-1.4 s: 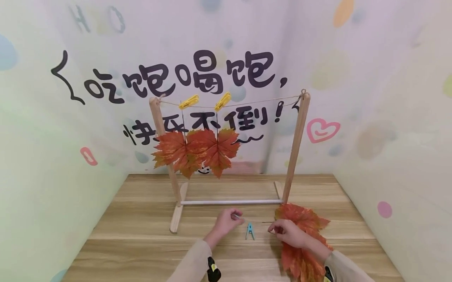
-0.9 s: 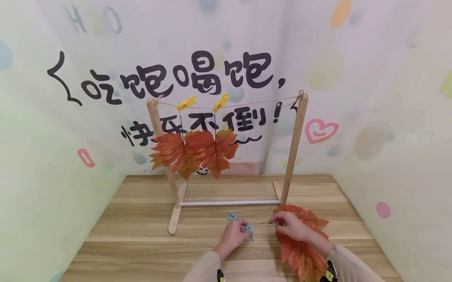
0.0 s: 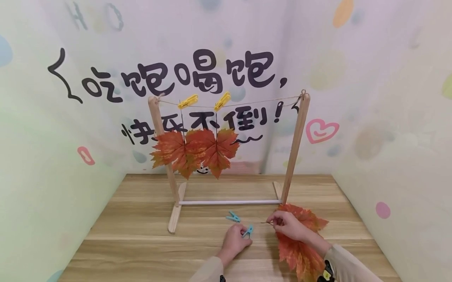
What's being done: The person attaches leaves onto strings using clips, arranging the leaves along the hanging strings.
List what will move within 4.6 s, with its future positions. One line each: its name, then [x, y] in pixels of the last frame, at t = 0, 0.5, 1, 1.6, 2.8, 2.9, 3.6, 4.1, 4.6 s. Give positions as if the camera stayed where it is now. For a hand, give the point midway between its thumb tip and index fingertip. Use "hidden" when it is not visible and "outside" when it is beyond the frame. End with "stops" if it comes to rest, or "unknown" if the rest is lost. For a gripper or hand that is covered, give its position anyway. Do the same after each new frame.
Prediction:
blue clothespin: [248, 232] [247, 232] [248, 233] [242, 218] [227, 166] [226, 163] [222, 139] [222, 119] [232, 95]
red-orange maple leaf: [301, 251] [301, 249] [300, 243] [291, 232] [267, 197] [266, 195] [262, 188] [259, 178] [253, 163]
left hand: [249, 237] [247, 238] [245, 239] [239, 221] [222, 168] [221, 163] [217, 139] [216, 118] [223, 96]
right hand: [269, 224] [268, 220] [266, 211] [262, 193] [256, 160] [256, 158] [255, 150] [253, 139] [252, 125]

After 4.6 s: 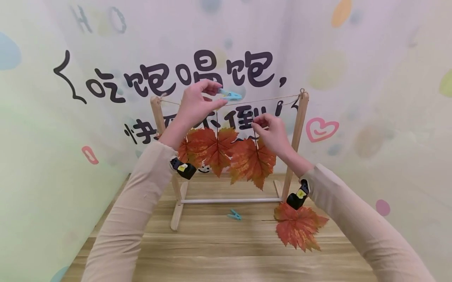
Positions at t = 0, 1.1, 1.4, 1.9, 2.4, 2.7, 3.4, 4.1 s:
blue clothespin: [232, 95] [238, 93] [241, 95] [242, 97] [244, 99] stops
red-orange maple leaf: [253, 161] [251, 152] [252, 151] [251, 149] [249, 149] [249, 150] [248, 151] [247, 147]
left hand: [223, 95] [234, 90] [235, 92] [236, 94] [237, 95] [237, 95] [237, 91] [232, 95]
right hand: [252, 124] [247, 114] [249, 114] [248, 113] [247, 113] [247, 114] [247, 114] [253, 120]

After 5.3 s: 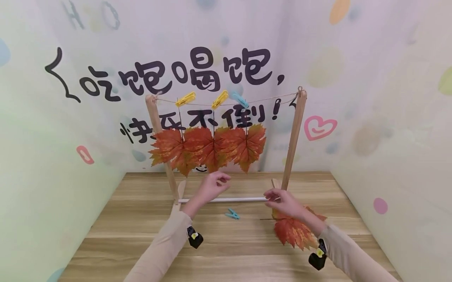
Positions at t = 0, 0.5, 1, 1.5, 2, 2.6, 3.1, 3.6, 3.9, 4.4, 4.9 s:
red-orange maple leaf: [297, 228] [297, 228] [297, 228] [297, 220] [295, 230] [294, 223] [291, 222] [288, 226] [288, 225] [293, 218] [288, 216]
left hand: [230, 182] [225, 193] [222, 198] [221, 206] [225, 209] [229, 210] [230, 215] [228, 219] [225, 220] [224, 222] [223, 218]
right hand: [264, 199] [266, 210] [262, 217] [259, 222] [259, 218] [258, 212] [255, 213] [254, 216] [255, 215] [260, 207] [262, 198]

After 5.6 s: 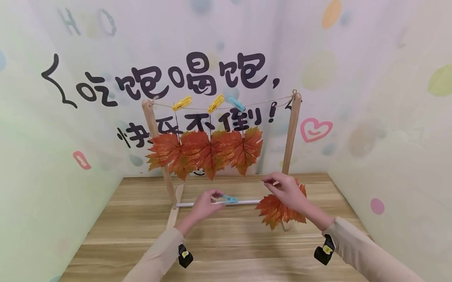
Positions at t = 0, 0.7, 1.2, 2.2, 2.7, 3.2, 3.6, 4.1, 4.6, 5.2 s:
blue clothespin: [229, 200] [225, 176] [227, 149] [238, 100] [242, 93] [248, 88] [254, 89] [255, 94] [256, 95] [258, 96]
red-orange maple leaf: [282, 207] [277, 194] [274, 181] [275, 167] [281, 154] [279, 151] [276, 151] [274, 149] stops
left hand: [224, 200] [220, 176] [222, 149] [232, 102] [235, 93] [242, 87] [248, 87] [248, 91] stops
right hand: [262, 184] [263, 165] [265, 147] [265, 129] [268, 114] [267, 107] stops

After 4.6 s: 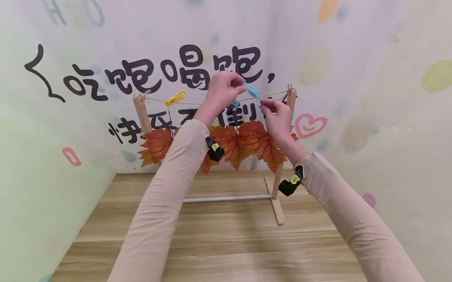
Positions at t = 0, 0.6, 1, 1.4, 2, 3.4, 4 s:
left hand: [245, 86] [247, 87] [248, 88] [249, 89] [250, 90] [220, 87] [194, 125]
right hand: [260, 103] [260, 104] [260, 104] [260, 105] [260, 106] [265, 117] [265, 143]

